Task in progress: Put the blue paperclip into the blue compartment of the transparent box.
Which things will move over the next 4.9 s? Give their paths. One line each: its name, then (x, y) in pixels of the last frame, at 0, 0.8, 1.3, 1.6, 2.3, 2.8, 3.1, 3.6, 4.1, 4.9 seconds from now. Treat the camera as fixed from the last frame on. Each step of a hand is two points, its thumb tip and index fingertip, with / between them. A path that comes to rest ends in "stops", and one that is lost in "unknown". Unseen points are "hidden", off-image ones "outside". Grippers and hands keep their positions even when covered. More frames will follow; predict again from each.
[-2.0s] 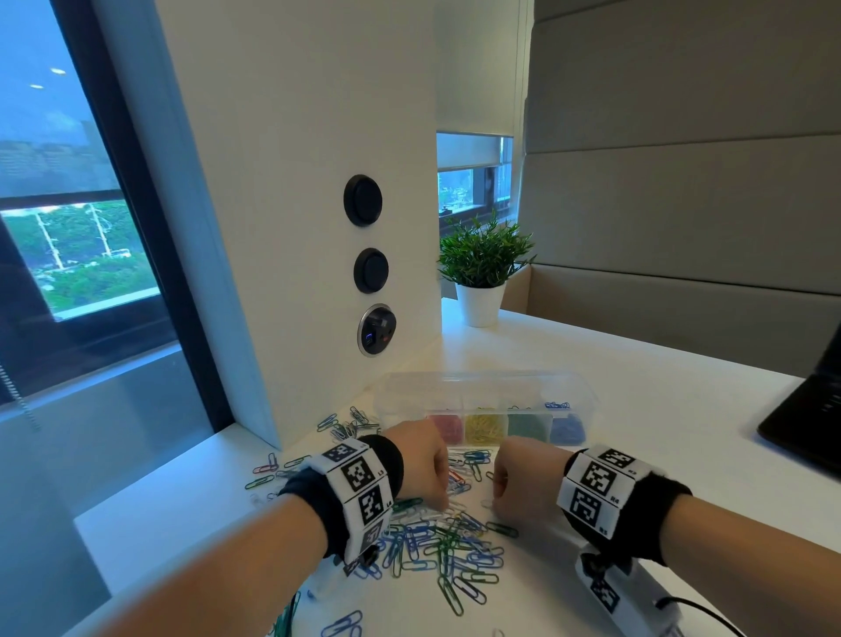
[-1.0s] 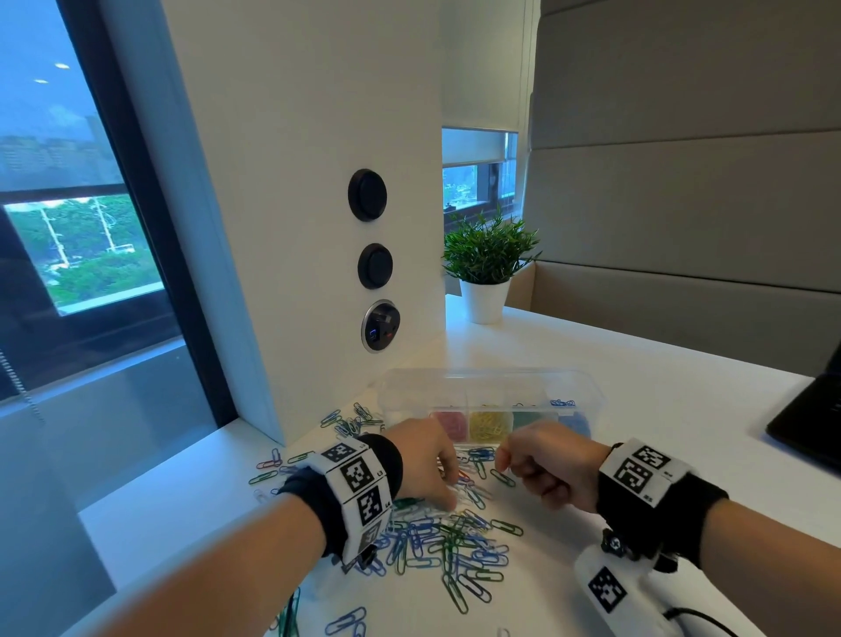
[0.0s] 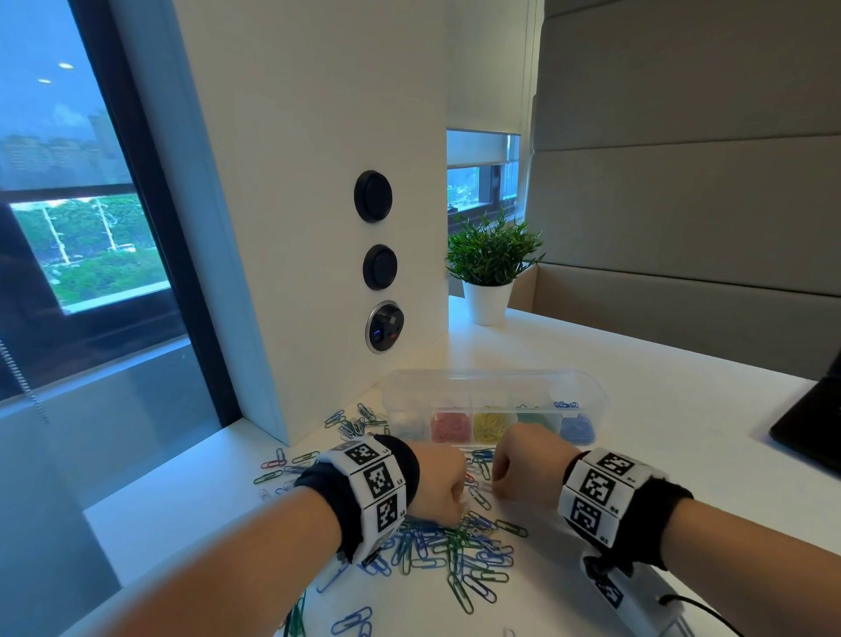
bunch of white paperclips: hidden (374, 393) (395, 424) (407, 443) (434, 482) (408, 454) (389, 434) hidden hidden hidden
left hand: (456, 503)/(435, 500) (380, 390)/(383, 392) (394, 396)/(395, 424) (419, 462)/(416, 479) (438, 488)/(424, 493) (406, 468)/(380, 480) (407, 422)/(401, 427) (446, 429)/(441, 455) (459, 507)/(457, 492) (437, 478)/(421, 496)
right hand: (500, 480)/(496, 490) (474, 462)/(475, 471) (431, 509)/(428, 505) (456, 494)/(452, 499) (455, 518)/(460, 508) (461, 485)/(466, 497) (495, 449)/(512, 457) (489, 510)/(487, 520) (488, 523)/(478, 524) (478, 538)/(477, 529)

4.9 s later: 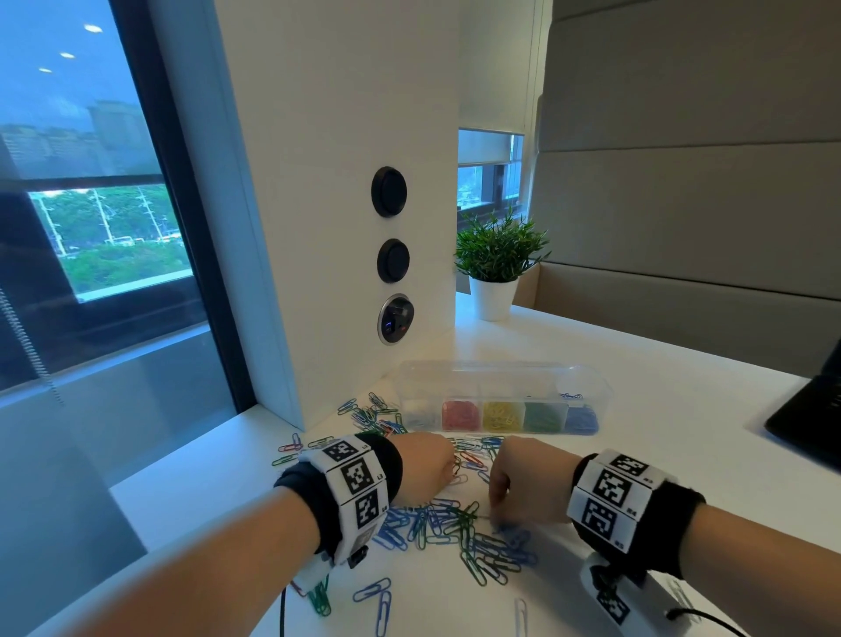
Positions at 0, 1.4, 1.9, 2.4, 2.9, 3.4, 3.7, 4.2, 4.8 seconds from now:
bunch of white paperclips: hidden hidden hidden (362, 366) (362, 371) (357, 377) (355, 378) (378, 357) hidden
left hand: (450, 462)/(434, 479) (420, 390)/(412, 402) (392, 360)/(402, 372) (368, 352)/(376, 353) (361, 346)/(376, 359) (352, 347)/(373, 362) (354, 361)/(374, 366) (370, 315)/(395, 343) (394, 315)/(421, 341)
right hand: (489, 518)/(488, 510) (532, 412)/(539, 424) (439, 364)/(446, 374) (443, 314)/(421, 349) (441, 330)/(415, 355) (422, 339)/(403, 357) (433, 373)/(406, 355) (450, 384)/(456, 354) (452, 382)/(457, 353)

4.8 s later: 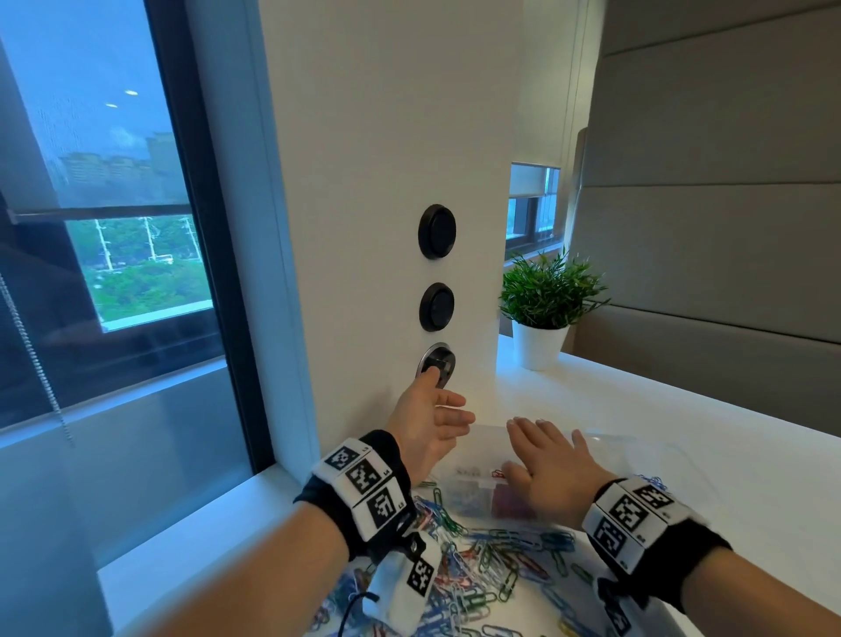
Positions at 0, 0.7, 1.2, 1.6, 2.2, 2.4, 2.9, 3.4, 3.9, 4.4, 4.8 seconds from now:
bunch of blue paperclips: hidden hidden hidden hidden hidden hidden hidden hidden (483, 634) outside outside
left hand: (438, 374)/(468, 406) (428, 596)/(445, 551) outside outside outside/(442, 632) (422, 608)/(433, 590) (386, 579)/(371, 603) (411, 623)/(410, 632) (402, 626)/outside (403, 602)/(397, 615) (375, 575)/(351, 583)
right hand: (504, 459)/(508, 419) (565, 560)/(547, 554) outside outside outside outside outside outside (478, 622)/outside (494, 587)/(492, 622) (511, 634)/outside

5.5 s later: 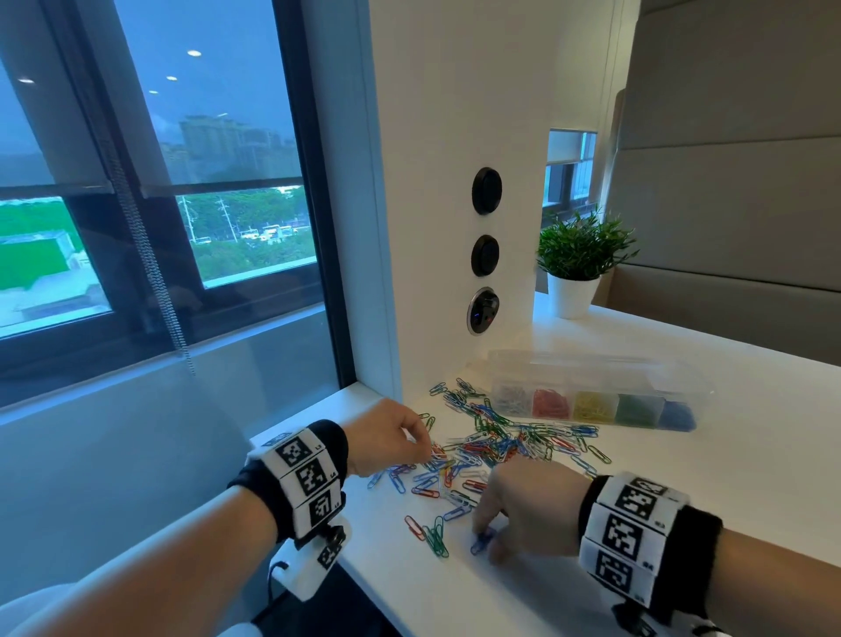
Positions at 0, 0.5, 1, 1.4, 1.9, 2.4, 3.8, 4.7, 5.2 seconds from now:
bunch of blue paperclips: hidden hidden hidden hidden (374, 425) hidden hidden hidden (353, 395)
bunch of blue paperclips: hidden hidden hidden (535, 448) (499, 440) hidden hidden (475, 411) (475, 428)
left hand: (431, 450)/(429, 455) (431, 432)/(424, 438) (404, 484)/(406, 479) (402, 428)/(396, 428) (387, 408)/(389, 417) (388, 462)/(372, 450) (367, 461)/(362, 464) (371, 455)/(361, 461) (358, 390)/(359, 396)
right hand: (481, 550)/(468, 529) (493, 527)/(499, 533) (488, 491)/(499, 499) (533, 441)/(527, 441) (482, 421)/(491, 428) (435, 457)/(431, 469) (432, 462)/(434, 477) (470, 410)/(473, 410) (451, 410)/(462, 420)

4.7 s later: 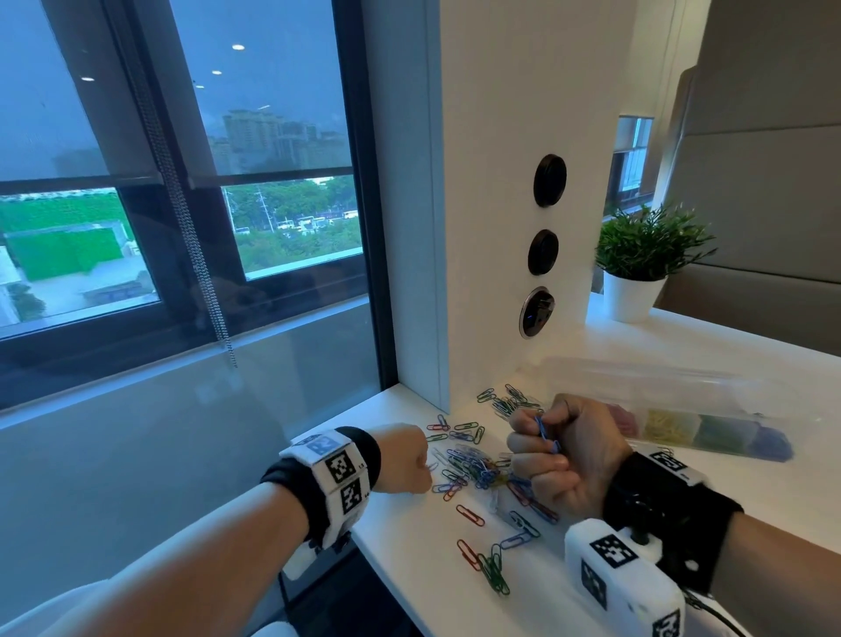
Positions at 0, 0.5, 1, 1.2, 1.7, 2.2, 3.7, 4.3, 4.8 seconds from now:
bunch of blue paperclips: hidden (404, 403) hidden hidden hidden hidden hidden hidden (445, 390)
left hand: (420, 466)/(408, 472) (408, 397)/(410, 404) (436, 435)/(445, 449) (447, 456)/(444, 462) (456, 475)/(431, 480) (459, 450)/(439, 458) (447, 430)/(445, 422) (434, 426)/(420, 436) (439, 394)/(417, 401)
right hand: (543, 432)/(541, 429) (511, 425)/(526, 438) (512, 516)/(505, 517) (508, 540)/(503, 533) (540, 477)/(554, 472) (527, 427)/(539, 430) (482, 436)/(479, 438) (475, 433)/(472, 422) (494, 449)/(514, 452)

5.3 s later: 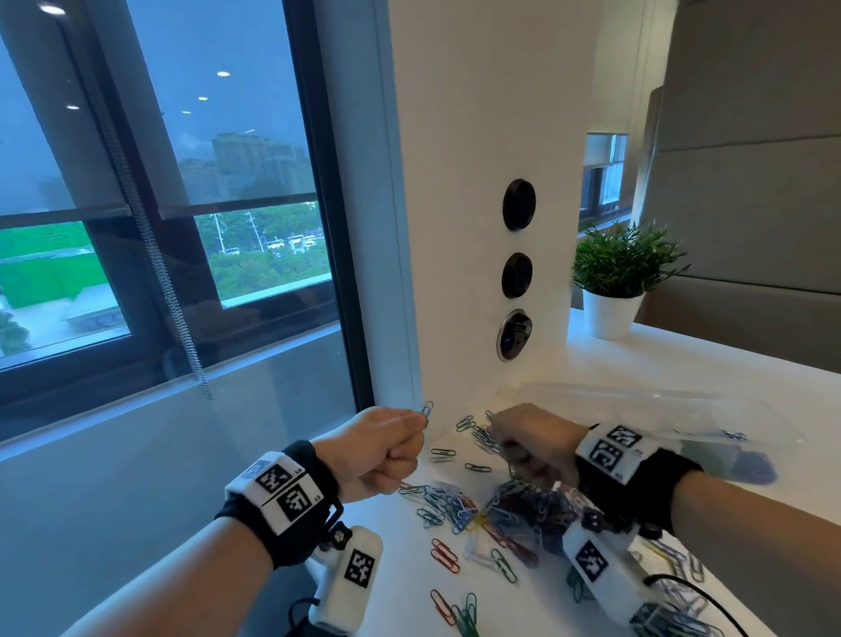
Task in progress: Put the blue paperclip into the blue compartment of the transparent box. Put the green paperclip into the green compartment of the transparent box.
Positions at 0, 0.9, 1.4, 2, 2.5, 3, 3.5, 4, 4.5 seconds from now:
bunch of blue paperclips: (426, 411) (455, 437) hidden hidden hidden hidden hidden hidden (555, 431)
left hand: (422, 413)/(400, 436) (487, 422)/(477, 433) (489, 518)/(494, 519) (521, 517)/(521, 513) (507, 509)/(503, 515) (511, 496)/(509, 494) (504, 493)/(500, 493) (509, 486)/(506, 488) (545, 427)/(544, 435)
right hand: (499, 441)/(513, 441) (510, 515)/(516, 513) (527, 504)/(525, 507) (547, 510)/(539, 513) (562, 522)/(549, 524) (552, 552)/(554, 549) (560, 551)/(553, 553) (567, 511)/(587, 530) (623, 441)/(649, 458)

